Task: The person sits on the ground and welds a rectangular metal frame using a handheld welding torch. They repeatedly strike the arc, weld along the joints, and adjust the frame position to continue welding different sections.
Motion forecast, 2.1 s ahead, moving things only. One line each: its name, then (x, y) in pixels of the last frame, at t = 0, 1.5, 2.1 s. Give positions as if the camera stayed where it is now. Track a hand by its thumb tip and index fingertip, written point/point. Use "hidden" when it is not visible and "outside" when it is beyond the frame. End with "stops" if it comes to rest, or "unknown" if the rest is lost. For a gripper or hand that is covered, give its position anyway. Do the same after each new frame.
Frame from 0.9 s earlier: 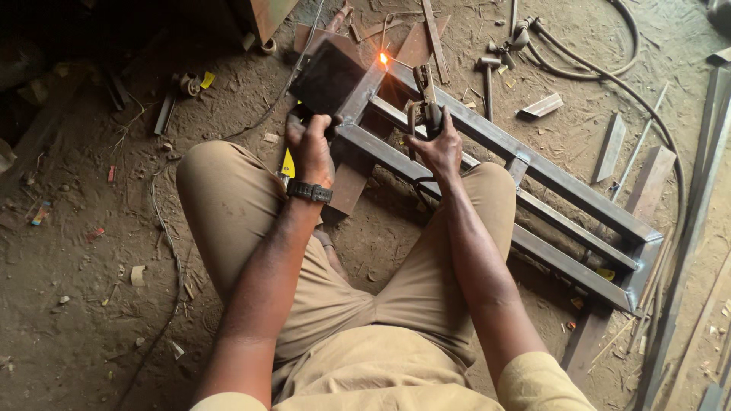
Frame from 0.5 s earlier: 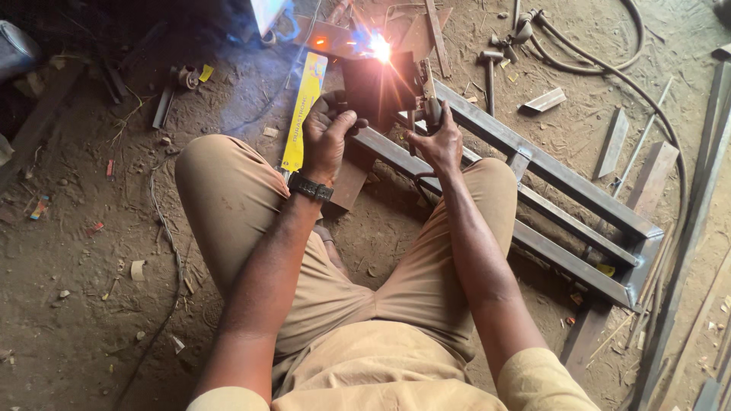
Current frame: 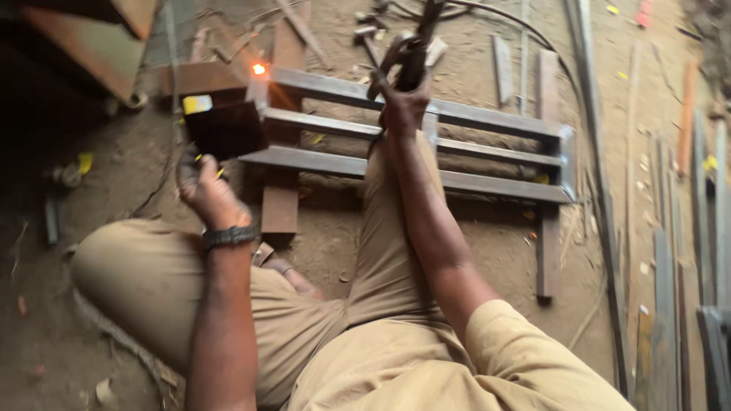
welding electrode holder with cable: (416, 55) (472, 316) (484, 313)
rectangular metal frame: (420, 139) (379, 160) (372, 168)
left hand: (209, 155)/(198, 147) (278, 199)/(271, 171) (271, 197)/(271, 180)
right hand: (378, 74)/(407, 62) (460, 306)/(486, 331) (437, 219)/(436, 209)

